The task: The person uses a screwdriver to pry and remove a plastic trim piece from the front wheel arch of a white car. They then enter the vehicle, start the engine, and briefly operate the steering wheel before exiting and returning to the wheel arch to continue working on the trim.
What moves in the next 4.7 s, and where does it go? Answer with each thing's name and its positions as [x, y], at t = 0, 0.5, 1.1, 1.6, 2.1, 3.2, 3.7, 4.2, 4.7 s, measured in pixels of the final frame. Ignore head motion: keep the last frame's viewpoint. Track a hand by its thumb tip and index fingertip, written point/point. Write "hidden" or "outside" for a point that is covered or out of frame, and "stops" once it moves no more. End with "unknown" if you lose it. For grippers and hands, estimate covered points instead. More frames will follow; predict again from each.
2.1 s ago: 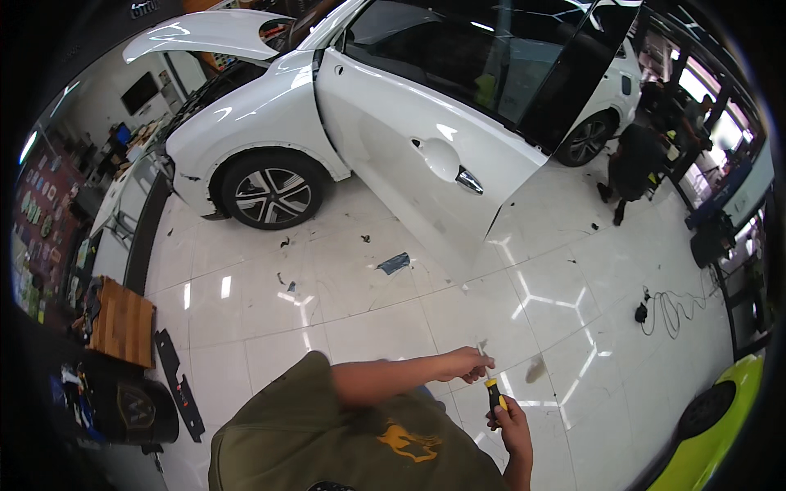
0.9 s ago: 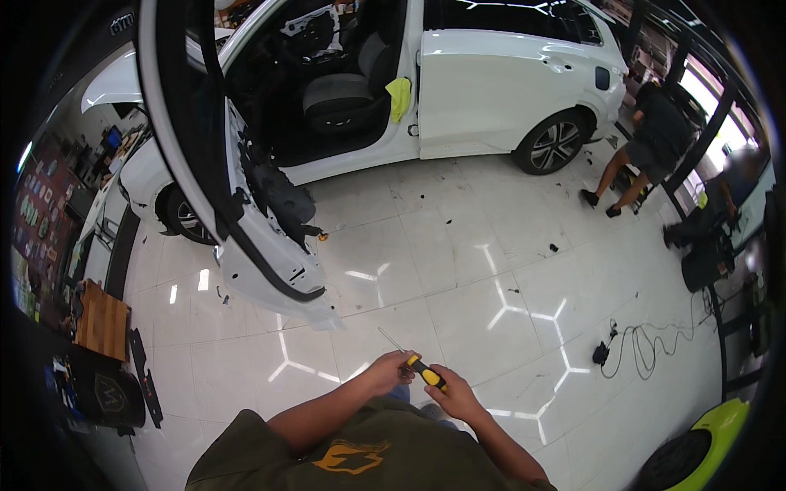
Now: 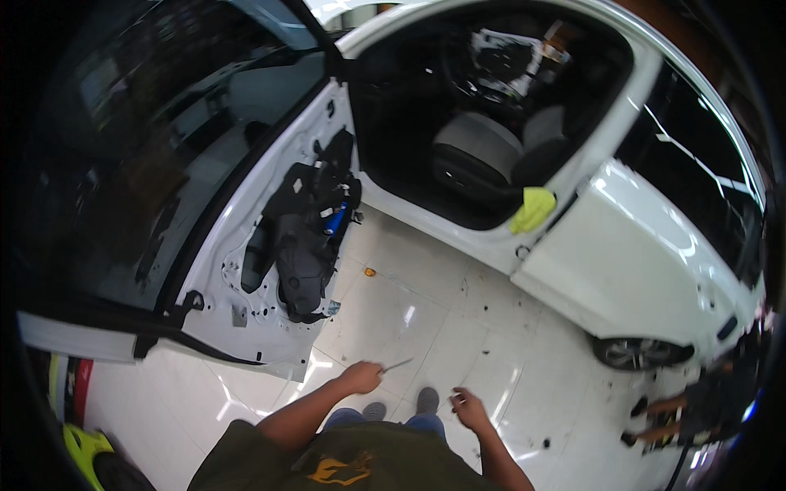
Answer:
yellow and black screwdriver: [383, 371] [326, 433] outside [225, 472] [148, 378] [94, 323] [100, 303] [108, 282] [117, 261]
black car key fob: hidden hidden hidden hidden hidden hidden hidden [87, 218] [87, 292]
cigarette: [456, 395] [357, 359] hidden hidden [163, 317] hidden hidden hidden hidden
left hand: [378, 378]/[381, 374] [329, 440]/[330, 441] outside [228, 474]/[233, 479] [147, 369]/[151, 374] [96, 321]/[98, 323] [82, 298]/[84, 299] [98, 252]/[99, 254] [118, 264]/[119, 264]
right hand: [453, 399]/[456, 391] [362, 369]/[357, 356] [246, 445]/[244, 435] [237, 381]/[247, 379] [158, 319]/[165, 319] [88, 198]/[89, 196] [94, 192]/[97, 192] [84, 218]/[88, 217] [86, 326]/[89, 331]

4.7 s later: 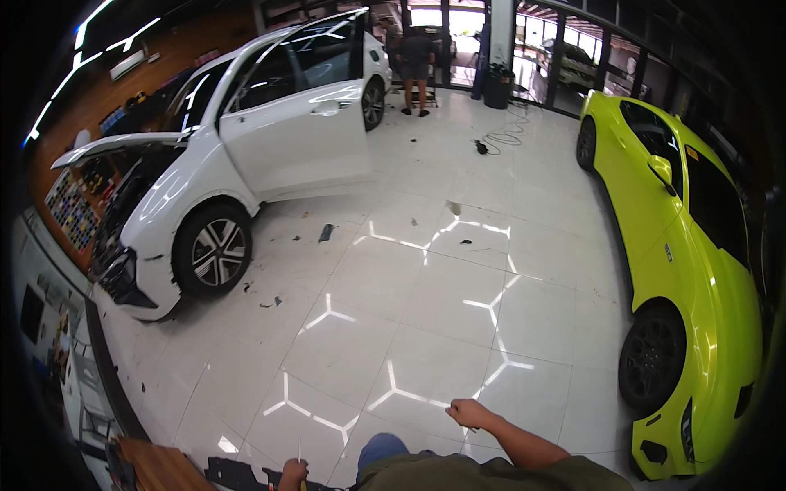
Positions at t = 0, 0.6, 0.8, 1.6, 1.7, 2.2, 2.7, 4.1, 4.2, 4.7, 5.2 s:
yellow and black screwdriver: [301, 469] [363, 273] [401, 220] [413, 121] [408, 115] [354, 110] [321, 135] [258, 134] [251, 128] hidden hidden
black car key fob: [379, 462] [515, 347] [495, 282] [424, 115] [418, 111] [348, 108] [320, 134] [257, 134] [258, 134] [258, 131] [273, 138]
left hand: [305, 463]/[306, 466] [372, 269]/[370, 272] [412, 215]/[412, 219] [419, 117]/[421, 119] [411, 109]/[413, 111] [350, 107]/[350, 109] [320, 133]/[321, 136] [260, 132]/[262, 134] [254, 126]/[255, 129] [261, 128]/[262, 130] [274, 134]/[274, 137]
right hand: [447, 411]/[455, 414] [505, 337]/[506, 344] [492, 296]/[497, 303] [421, 115]/[422, 115] [416, 112]/[416, 110] [378, 113]/[373, 115] [309, 110]/[308, 113] [219, 109]/[213, 108] [216, 105]/[211, 105] [219, 129]/[215, 129] [213, 144]/[206, 142]

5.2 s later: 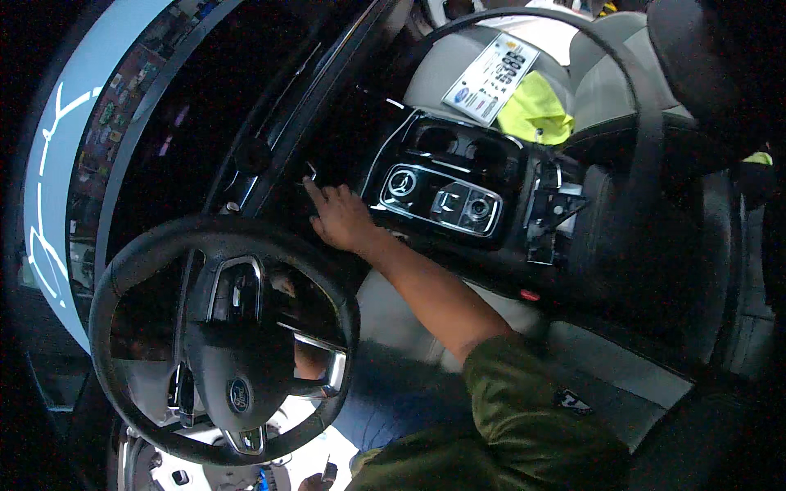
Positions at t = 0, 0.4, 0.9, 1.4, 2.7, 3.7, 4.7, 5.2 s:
black car key fob: [329, 471] [334, 468] [333, 473] hidden hidden outside outside outside
left hand: [324, 481]/[325, 477] [324, 473]/[330, 473] [323, 480]/[329, 478] [299, 474]/[306, 469] outside outside outside outside
right hand: [319, 218]/[314, 177] [321, 215]/[313, 177] [280, 245]/[258, 207] [269, 242]/[247, 210] [312, 167]/[309, 158] [313, 169]/[313, 160] [217, 199]/[219, 155] [226, 200]/[229, 146]

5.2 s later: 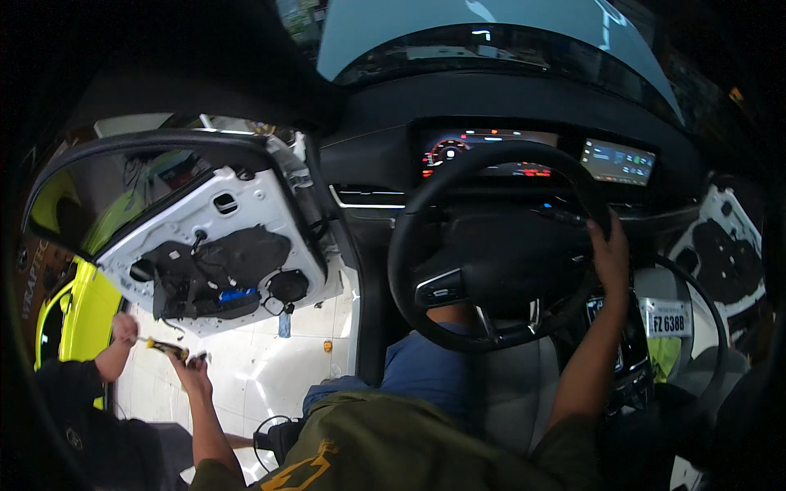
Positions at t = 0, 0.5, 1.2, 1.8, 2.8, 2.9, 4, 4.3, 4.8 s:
black car key fob: [200, 360] [287, 387] [287, 401] [285, 396] [279, 410] [279, 409] [274, 405] [281, 391] [296, 365]
left hand: [170, 349]/[187, 346] [271, 374]/[273, 379] [288, 392]/[288, 393] [283, 392]/[282, 394] [278, 404]/[276, 401] [278, 403]/[275, 401] [274, 397]/[277, 401] [273, 383]/[276, 386] [291, 349]/[288, 355]
right hand: [596, 220]/[609, 204] [565, 183]/[580, 163] [571, 273]/[583, 276] [365, 324]/[369, 309] [580, 284]/[579, 289] [575, 293]/[573, 298] [419, 369]/[409, 370] [571, 304]/[567, 298] [576, 239]/[588, 226]

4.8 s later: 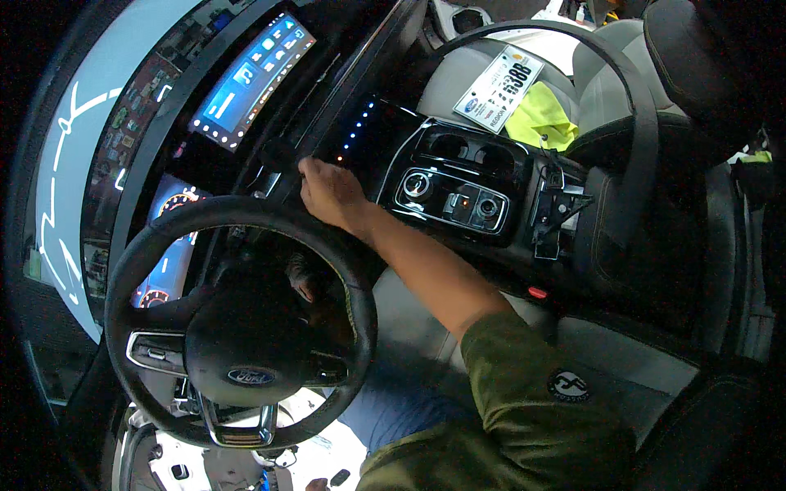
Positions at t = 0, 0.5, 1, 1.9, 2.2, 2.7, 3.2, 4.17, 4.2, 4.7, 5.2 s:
black car key fob: [338, 477] [345, 475] [356, 484] outside [346, 467] outside outside outside outside outside [186, 490]
left hand: [321, 476]/[327, 478] [333, 479]/[336, 480] [348, 484]/[349, 485] outside [341, 468]/[348, 464] outside outside outside outside outside [181, 486]/[183, 486]
right hand: [307, 184]/[301, 160] [281, 228]/[284, 222] [290, 242]/[274, 214] [383, 432]/[384, 408] [354, 469]/[350, 455] outside outside outside outside outside outside/[180, 486]

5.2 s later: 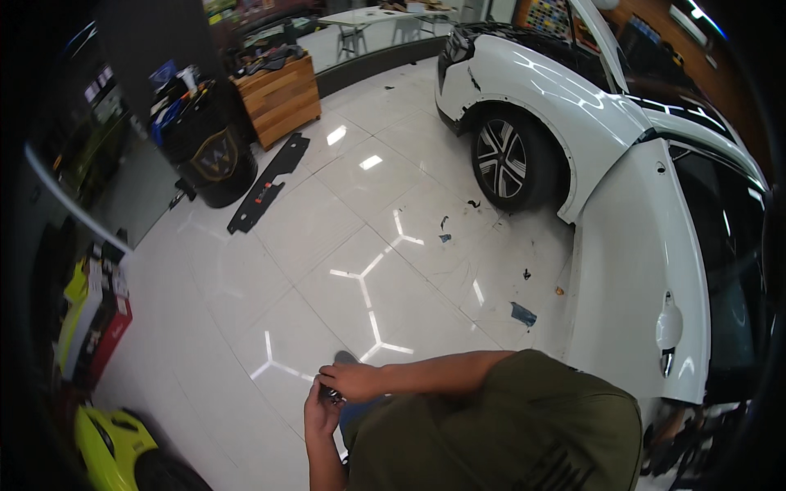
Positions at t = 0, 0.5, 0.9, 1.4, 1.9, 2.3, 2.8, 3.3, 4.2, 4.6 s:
black car key fob: [330, 394] [259, 178] [210, 105] [181, 114] [183, 110] [184, 106] stops
cigarette: hidden hidden [369, 165] [317, 124] [276, 95] [212, 84] hidden hidden [278, 85] hidden
left hand: [313, 380]/[328, 379] [256, 174]/[260, 176] [211, 99]/[211, 104] [183, 112]/[180, 117] [184, 98]/[186, 96] [187, 91]/[189, 90] [192, 92]/[192, 91] [195, 97]/[188, 92] [190, 95]/[181, 95] [203, 85]/[193, 82]
right hand: [342, 393]/[319, 378] [397, 260]/[401, 257] [366, 162]/[370, 165] [339, 146]/[343, 148] [275, 94]/[278, 95] [214, 88]/[212, 87] [209, 93]/[207, 95] [246, 100]/[246, 99] [277, 84]/[279, 87] [282, 81]/[278, 79]

